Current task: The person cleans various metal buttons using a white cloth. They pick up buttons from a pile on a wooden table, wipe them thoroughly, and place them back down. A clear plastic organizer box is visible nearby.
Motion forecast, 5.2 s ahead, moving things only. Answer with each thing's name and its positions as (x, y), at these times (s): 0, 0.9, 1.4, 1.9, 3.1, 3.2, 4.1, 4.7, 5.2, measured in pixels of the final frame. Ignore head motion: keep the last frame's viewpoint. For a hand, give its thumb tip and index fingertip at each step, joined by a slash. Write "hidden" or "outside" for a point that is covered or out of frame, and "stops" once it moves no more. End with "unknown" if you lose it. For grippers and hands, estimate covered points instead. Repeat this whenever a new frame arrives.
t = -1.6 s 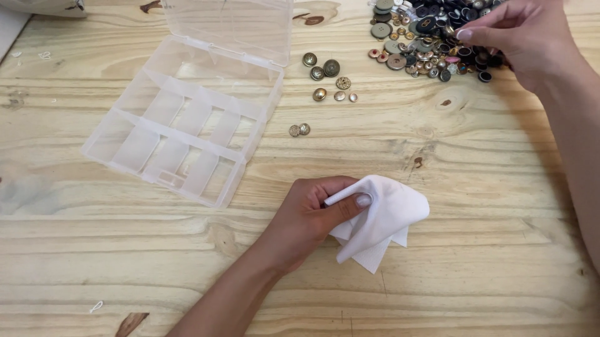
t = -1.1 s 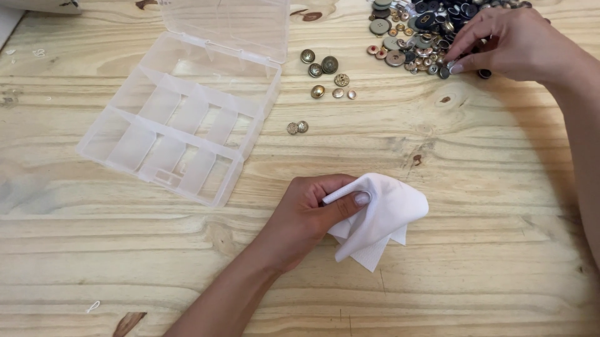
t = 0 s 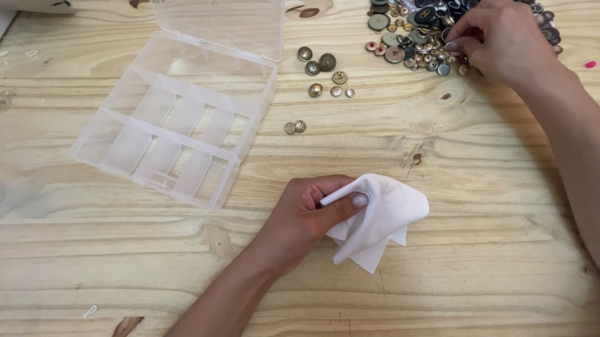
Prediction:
white cloth: (380, 217) (380, 218) (380, 217) (379, 215) (367, 214) (367, 213) (363, 210) (366, 207) (363, 204)
small gold metal button: hidden hidden hidden (560, 17) hidden hidden hidden (365, 175) (358, 160)
left hand: (364, 198)/(372, 201) (364, 198)/(377, 199) (365, 197)/(376, 200) (364, 195)/(377, 196) (358, 179)/(369, 187) (357, 178)/(368, 187) (350, 173)/(358, 189) (348, 172)/(356, 187) (346, 170)/(345, 190)
right hand: (454, 42)/(451, 39) (443, 52)/(447, 48) (448, 56)/(445, 56) (563, 32)/(543, 26) (372, 177)/(368, 172) (371, 169)/(368, 162) (367, 174)/(363, 171) (366, 172)/(365, 171) (365, 159)/(362, 156)

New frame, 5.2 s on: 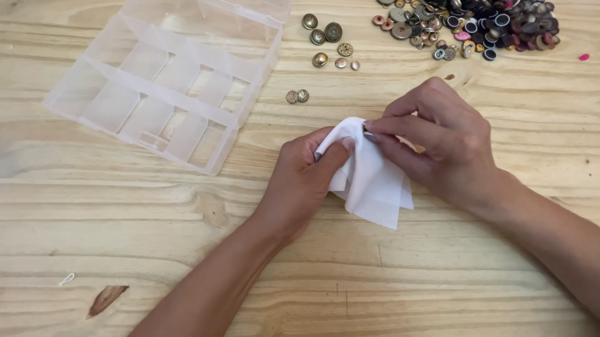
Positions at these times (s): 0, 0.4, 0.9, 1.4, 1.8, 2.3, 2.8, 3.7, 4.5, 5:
white cloth: (367, 173) (367, 176) (365, 173) (365, 174) (365, 172) (364, 170) (364, 171) (363, 159) (347, 148) (347, 151)
small gold metal button: (366, 128) (367, 141) (360, 138) (361, 140) (360, 141) (358, 142) (362, 153) (373, 130) hidden hidden
left hand: (352, 138)/(350, 159) (353, 141)/(348, 163) (352, 138)/(351, 157) (352, 137)/(357, 158) (352, 137)/(360, 151) (351, 135)/(362, 146) (354, 136)/(365, 151) (345, 136)/(359, 133) (346, 134)/(343, 122) (358, 140)/(347, 123)
right hand: (372, 128)/(371, 124) (373, 143)/(372, 137) (364, 136)/(367, 135) (366, 139)/(367, 136) (363, 141)/(366, 139) (364, 142)/(367, 140) (368, 153)/(369, 148) (386, 136)/(377, 122) (375, 143)/(357, 128) (375, 161)/(358, 128)

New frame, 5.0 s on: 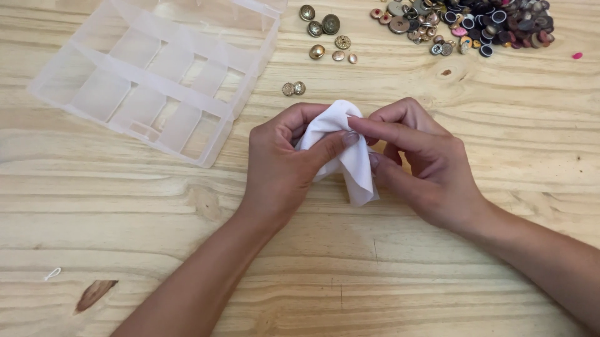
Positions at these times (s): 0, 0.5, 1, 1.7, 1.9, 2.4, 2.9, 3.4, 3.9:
white cloth: (343, 146) (332, 147) (334, 148) (336, 146) (342, 146) (344, 151) (346, 157) stops
left hand: (354, 134)/(344, 117) (341, 128)/(334, 119) (337, 124)/(332, 117) (341, 129)/(326, 112) (346, 134)/(330, 116) (345, 135)/(334, 119) (352, 141)/(336, 119) (354, 139)/(336, 119) (346, 136)/(336, 118)
right hand: (372, 156)/(355, 122) (359, 169)/(349, 126) (362, 160)/(349, 120) (355, 138)/(351, 127) (363, 135)/(351, 120) (366, 138)/(356, 123) (364, 141)/(361, 122) (363, 140)/(367, 121) (357, 141)/(356, 129)

